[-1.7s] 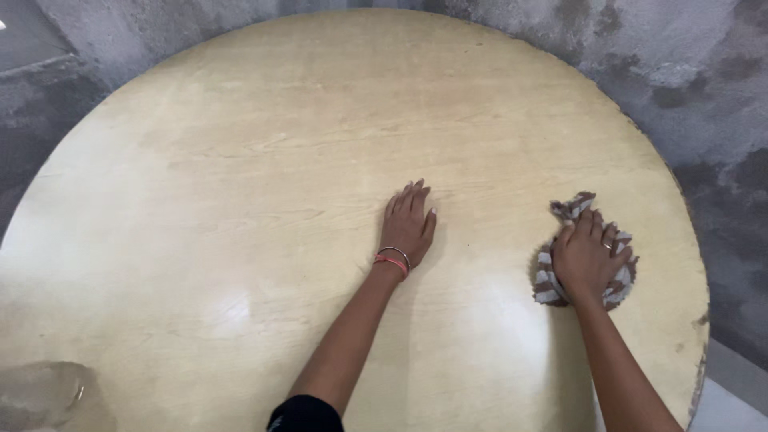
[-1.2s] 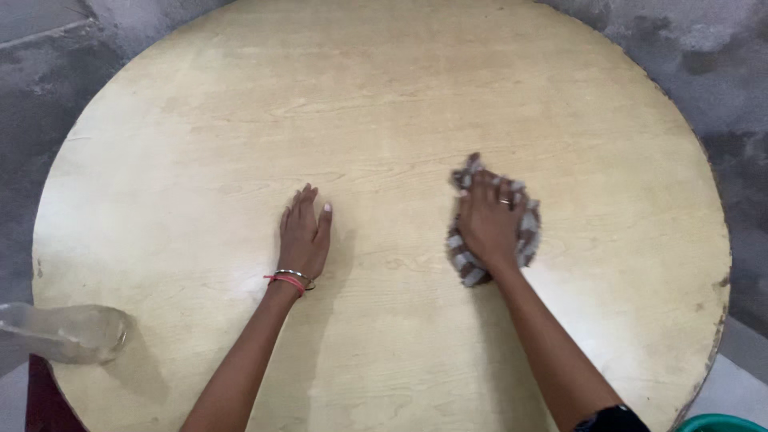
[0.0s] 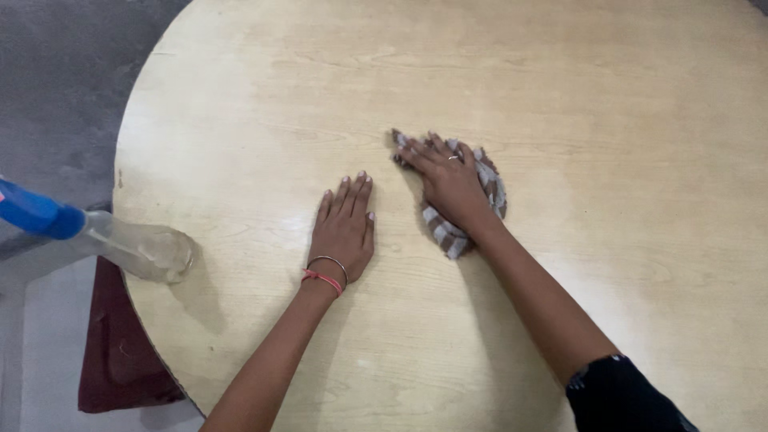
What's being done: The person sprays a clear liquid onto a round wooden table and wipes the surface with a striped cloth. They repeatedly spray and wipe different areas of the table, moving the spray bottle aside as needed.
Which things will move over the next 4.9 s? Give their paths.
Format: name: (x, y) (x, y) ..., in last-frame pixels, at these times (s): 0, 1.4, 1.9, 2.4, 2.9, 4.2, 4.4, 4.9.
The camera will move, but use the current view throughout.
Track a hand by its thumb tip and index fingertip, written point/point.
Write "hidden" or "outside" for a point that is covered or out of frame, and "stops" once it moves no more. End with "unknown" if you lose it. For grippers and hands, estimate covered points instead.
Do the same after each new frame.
brown and white striped cloth: (456, 192) (633, 174) (417, 274) (633, 259) (649, 347) (743, 374) (726, 399) (461, 401)
left hand: (369, 216)/(366, 179) (387, 212)/(370, 179) (357, 200)/(349, 174) (392, 223)/(370, 183) (397, 226)/(375, 187) (488, 276)/(480, 225) (495, 275)/(485, 225) (462, 244)/(460, 206)
right hand: (430, 175)/(400, 149) (610, 146)/(632, 126) (369, 266)/(365, 240) (608, 229)/(603, 201) (608, 314)/(617, 271) (717, 331)/(735, 299) (689, 359)/(708, 322) (410, 396)/(392, 351)

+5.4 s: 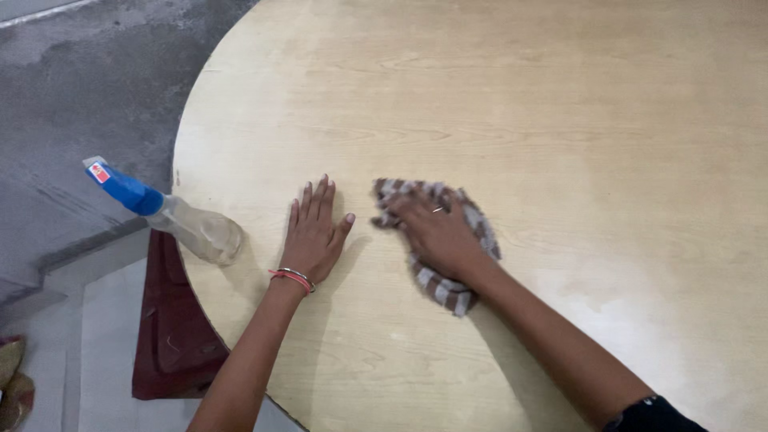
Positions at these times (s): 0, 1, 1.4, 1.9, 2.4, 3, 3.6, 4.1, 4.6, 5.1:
brown and white striped cloth: (442, 240) (494, 117) (348, 195) (434, 216) (625, 180) (485, 184) (403, 293) (533, 195) (587, 161) (385, 237)
left hand: (350, 217)/(328, 182) (351, 216)/(326, 184) (347, 217)/(314, 178) (339, 213)/(316, 187) (340, 212)/(319, 191) (337, 214)/(316, 191) (329, 210)/(319, 187) (332, 212)/(317, 189) (343, 207)/(320, 187) (304, 203)/(297, 181)
right hand: (403, 230)/(390, 204) (465, 102)/(463, 77) (313, 204)/(299, 181) (398, 206)/(380, 188) (599, 160)/(602, 131) (444, 168)/(454, 141) (360, 300)/(334, 282) (499, 177)/(493, 154) (560, 137)/(575, 108) (336, 235)/(332, 201)

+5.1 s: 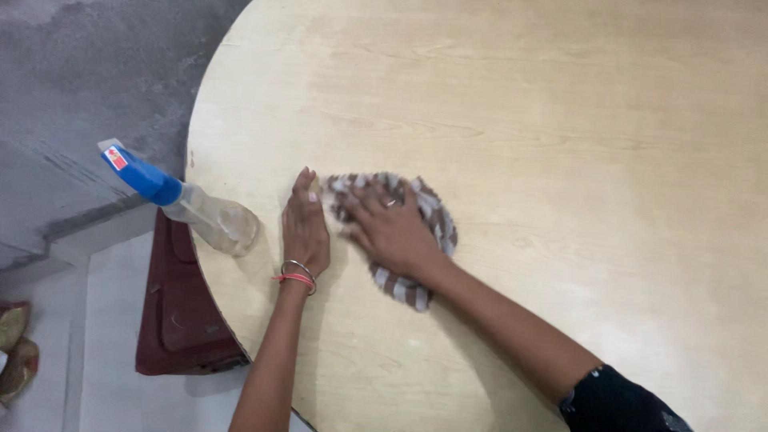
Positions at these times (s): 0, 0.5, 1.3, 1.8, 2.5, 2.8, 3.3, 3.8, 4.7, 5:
brown and white striped cloth: (398, 234) (556, 218) (497, 269) (416, 273) (612, 111) (454, 95) (393, 199) (598, 131) (429, 217) (430, 217)
left hand: (315, 194)/(308, 170) (348, 204)/(335, 177) (350, 202)/(336, 178) (333, 197)/(335, 179) (354, 203)/(317, 167) (351, 202)/(316, 168) (345, 204)/(309, 171) (352, 199)/(311, 168) (245, 196)/(165, 212) (211, 167)/(195, 165)
right hand: (347, 229)/(344, 193) (517, 195)/(509, 173) (445, 253)/(448, 214) (365, 277)/(347, 257) (588, 87)/(619, 59) (419, 75)/(428, 49) (354, 192)/(342, 171) (572, 113)/(585, 88) (386, 200)/(381, 182) (387, 201)/(383, 181)

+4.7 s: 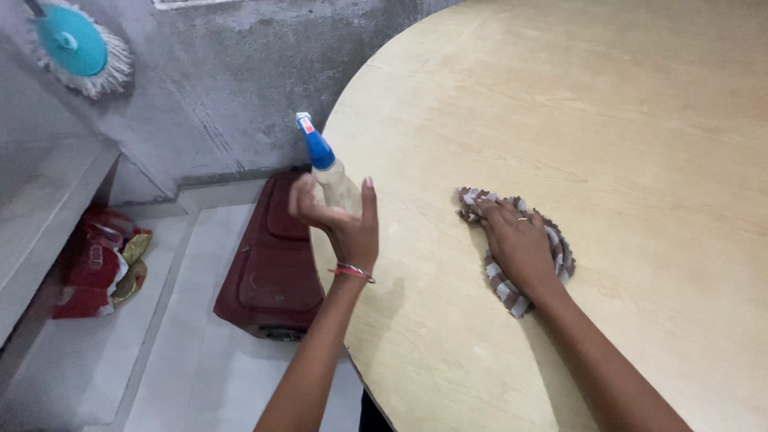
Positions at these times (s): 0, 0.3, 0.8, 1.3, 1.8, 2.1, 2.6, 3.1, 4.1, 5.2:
clear spray bottle with blue nozzle: (332, 178) (330, 177) (333, 176) (351, 148) (371, 98) (400, 100) (401, 112) (357, 135) (639, 129) (601, 166)
left hand: (368, 185)/(310, 179) (345, 154)/(330, 149) (350, 136)/(338, 141) (387, 126)/(369, 128) (410, 67)/(386, 76) (437, 77)/(412, 73) (443, 92)/(417, 90) (396, 106)/(373, 117) (651, 119)/(618, 90) (469, 169)/(450, 130)
right hand: (483, 223)/(483, 205) (484, 224)/(484, 205) (487, 225)/(486, 205) (488, 226)/(486, 208) (484, 227)/(482, 208) (482, 228)/(481, 206) (483, 228)/(482, 206) (483, 225)/(482, 208) (488, 229)/(489, 217) (489, 211)/(495, 184)

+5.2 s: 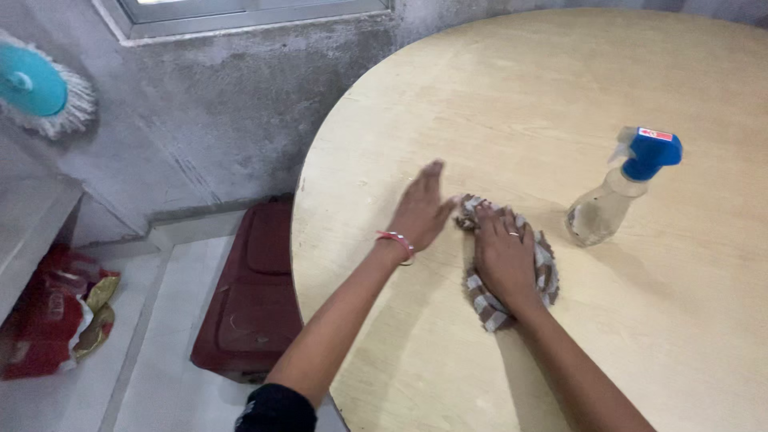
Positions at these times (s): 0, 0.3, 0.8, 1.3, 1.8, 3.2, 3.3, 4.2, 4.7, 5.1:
brown and white striped cloth: (509, 264) (504, 227) (418, 184) (359, 261) (443, 222) (421, 153) (448, 150) (340, 190) (337, 226) (369, 142)
left hand: (458, 198)/(436, 161) (338, 207)/(313, 181) (304, 207)/(297, 188) (277, 204)/(284, 191) (280, 201)/(290, 190) (328, 217)/(302, 192) (326, 217)/(303, 194) (320, 216)/(292, 189) (324, 219)/(294, 184) (328, 220)/(308, 190)
right hand: (481, 239)/(485, 211) (476, 199)/(492, 173) (378, 163)/(383, 141) (313, 265)/(303, 242) (404, 205)/(396, 190) (393, 137)/(393, 122) (423, 130)/(426, 114) (304, 187)/(298, 169) (301, 231)/(287, 210) (338, 126)/(334, 114)

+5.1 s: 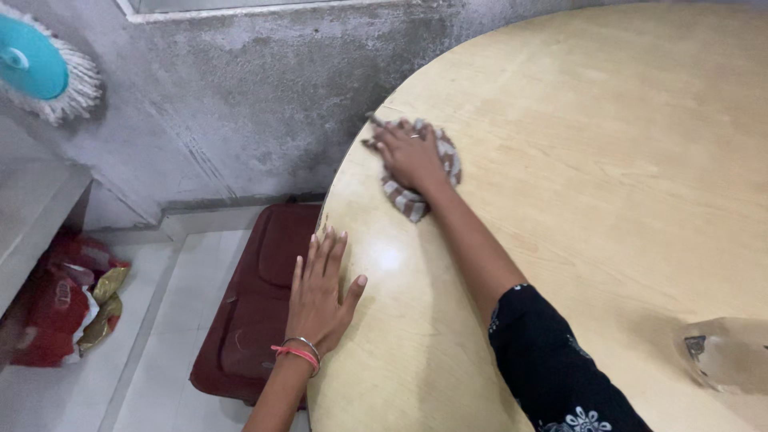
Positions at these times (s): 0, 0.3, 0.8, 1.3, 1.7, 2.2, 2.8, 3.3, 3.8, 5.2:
brown and white striped cloth: (416, 166) (560, 151) (552, 214) outside (569, 427) (587, 292) outside (648, 394) outside (436, 411)
left hand: (365, 276)/(342, 232) (363, 274)/(338, 232) (352, 259)/(328, 225) (334, 262)/(322, 234) (352, 269)/(328, 240) (363, 265)/(338, 230) (358, 271)/(339, 235) (413, 263)/(398, 221) (420, 259)/(402, 221) (320, 249)/(316, 218)
right hand: (381, 144)/(377, 128) (535, 125)/(540, 108) (519, 185)/(529, 159) outside/(341, 413) (509, 404)/(488, 354) (541, 257)/(545, 224) outside/(388, 412) (592, 357)/(580, 310) outside (376, 401)/(364, 351)

